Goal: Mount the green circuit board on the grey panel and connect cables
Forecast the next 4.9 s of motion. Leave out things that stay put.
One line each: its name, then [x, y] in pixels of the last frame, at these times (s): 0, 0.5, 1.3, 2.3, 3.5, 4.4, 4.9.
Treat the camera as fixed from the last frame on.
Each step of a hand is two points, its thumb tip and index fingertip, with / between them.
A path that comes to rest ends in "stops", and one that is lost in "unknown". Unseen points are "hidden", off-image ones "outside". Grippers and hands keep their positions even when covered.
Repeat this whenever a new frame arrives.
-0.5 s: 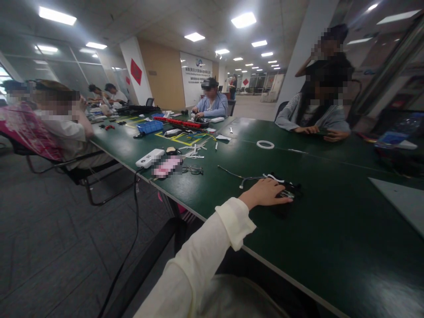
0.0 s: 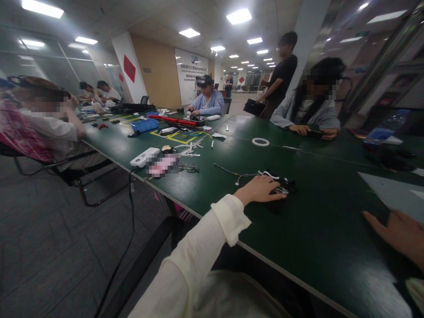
green circuit board on black bracket: [277, 186] [277, 186] [275, 188] [279, 180] [283, 198] [291, 205] [302, 213]
grey panel: [399, 196] [399, 196] [399, 196] [413, 232] [318, 218] [327, 216] [327, 216]
left hand: [286, 198]/[281, 187] [286, 198]/[281, 187] [287, 197]/[282, 188] [283, 191]/[276, 177] [291, 209]/[283, 192] [284, 209]/[291, 197] [298, 217]/[301, 205]

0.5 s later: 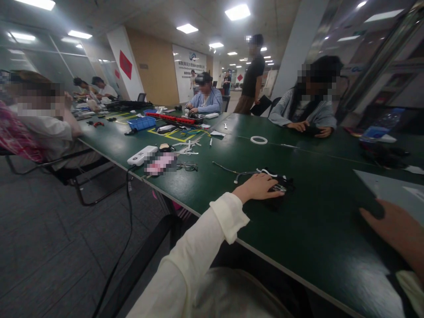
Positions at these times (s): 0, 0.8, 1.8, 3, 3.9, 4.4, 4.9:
green circuit board on black bracket: [276, 185] [273, 186] [277, 178] [281, 195] [288, 202] [299, 210] [303, 212]
grey panel: [396, 194] [396, 194] [409, 228] [316, 215] [326, 213] stops
left hand: [284, 196]/[279, 185] [284, 195]/[280, 186] [281, 188]/[274, 175] [289, 206]/[280, 190] [282, 206]/[289, 195] [296, 214]/[299, 202] [295, 216]/[301, 205]
right hand: [358, 208]/[369, 197] [336, 201]/[336, 191] [322, 214]/[314, 190] [335, 208]/[340, 194] [342, 210]/[344, 199] [340, 209]/[343, 199] unknown

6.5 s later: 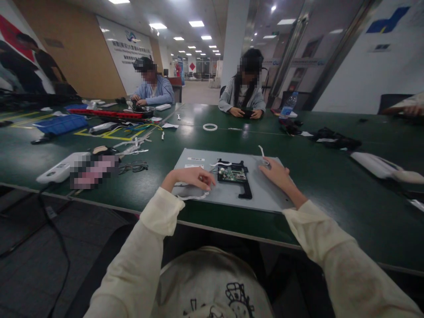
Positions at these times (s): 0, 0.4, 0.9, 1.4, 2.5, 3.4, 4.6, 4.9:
white ribbon strip: [221, 163] [221, 163] [225, 162] [223, 163] [225, 159] [231, 162] stops
left hand: [209, 191]/[215, 188] [213, 180]/[216, 181] [220, 162]/[218, 163] [219, 164]/[216, 165] [221, 157]/[219, 158] [228, 161]/[229, 163] [227, 157]/[229, 155] [224, 156]/[227, 154]
right hand: [261, 166]/[263, 158] [261, 166]/[264, 157] [258, 165]/[257, 157] [262, 164]/[263, 156] [233, 167]/[232, 160] [235, 163]/[233, 163] [239, 162]/[237, 170] [239, 165]/[234, 159]

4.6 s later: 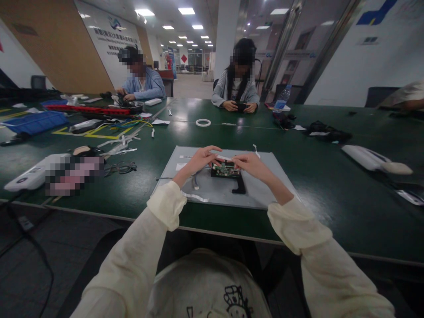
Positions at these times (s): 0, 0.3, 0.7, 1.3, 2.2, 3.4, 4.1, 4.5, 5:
white ribbon strip: [225, 159] [225, 159] [236, 155] [238, 162] stops
white ribbon strip: [256, 150] [256, 150] [256, 150] [256, 150] [256, 150] [262, 148] [236, 160] [239, 174] [245, 180]
left hand: [221, 155]/[222, 152] [218, 154]/[221, 152] [215, 152]/[218, 151] [232, 161]/[236, 158] [231, 164]/[233, 157] [227, 155]/[230, 146] [230, 156]/[229, 159] [230, 171]/[226, 176] [237, 179]/[232, 182]
right hand: [233, 160]/[231, 167] [233, 163]/[228, 156] [243, 162]/[240, 154] [243, 166]/[240, 162] [242, 169]/[244, 164] [261, 153]/[260, 154] [241, 165]/[237, 163] [247, 174]/[245, 176] [250, 175]/[254, 182]

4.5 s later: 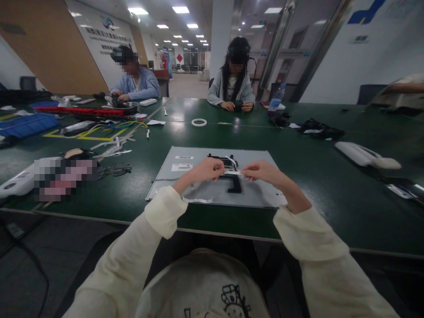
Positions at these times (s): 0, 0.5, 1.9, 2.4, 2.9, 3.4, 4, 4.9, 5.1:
white ribbon strip: [233, 173] [240, 179] stops
white ribbon strip: [200, 201] [200, 201] [200, 201] [212, 173] [209, 156] [205, 157] [200, 165] [200, 169] [199, 162]
left hand: [225, 170]/[222, 176] [232, 179]/[228, 181] [222, 184]/[219, 184] [219, 169]/[216, 176] [209, 153]/[207, 160] [205, 153]/[203, 163] [202, 160]/[200, 164] [200, 160]/[197, 159] [197, 157]/[195, 158]
right hand: [242, 173]/[241, 175] [245, 174]/[249, 180] [209, 203]/[207, 192] [227, 175]/[224, 174] [217, 166]/[213, 159] [218, 170]/[211, 169] [204, 177]/[202, 178] [200, 194]/[199, 190] [198, 207]/[190, 189]

